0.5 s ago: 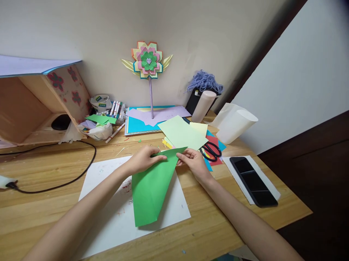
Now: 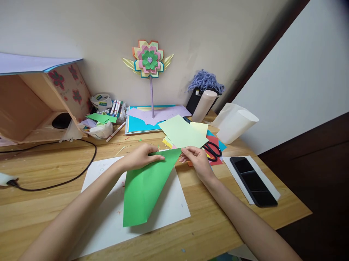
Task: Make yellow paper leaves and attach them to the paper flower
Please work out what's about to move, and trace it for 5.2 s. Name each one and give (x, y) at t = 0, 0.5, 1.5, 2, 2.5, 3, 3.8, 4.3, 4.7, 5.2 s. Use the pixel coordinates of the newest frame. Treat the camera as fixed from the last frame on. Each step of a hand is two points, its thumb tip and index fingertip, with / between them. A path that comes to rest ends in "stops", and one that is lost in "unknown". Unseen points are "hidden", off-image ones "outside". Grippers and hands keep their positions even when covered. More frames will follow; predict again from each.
folded green paper sheet: (145, 187) (136, 191) (152, 130) (159, 125) (160, 130) (176, 135) (163, 132) (160, 146) (167, 161) (157, 136)
left hand: (167, 158)/(151, 160) (163, 166)/(154, 166) (163, 153)/(162, 158) (142, 137)/(143, 140) (148, 140)/(144, 133) (168, 149)/(164, 146) (156, 147)/(151, 150) (144, 151)/(138, 153) (153, 144)/(151, 148) (159, 144)/(156, 147)
right hand: (182, 149)/(181, 154) (174, 167)/(175, 171) (178, 152)/(178, 155) (183, 148)/(183, 150) (188, 145)/(188, 147) (177, 155)/(174, 155) (190, 142)/(190, 147) (195, 138)/(190, 141) (177, 157)/(176, 157) (208, 148)/(208, 146)

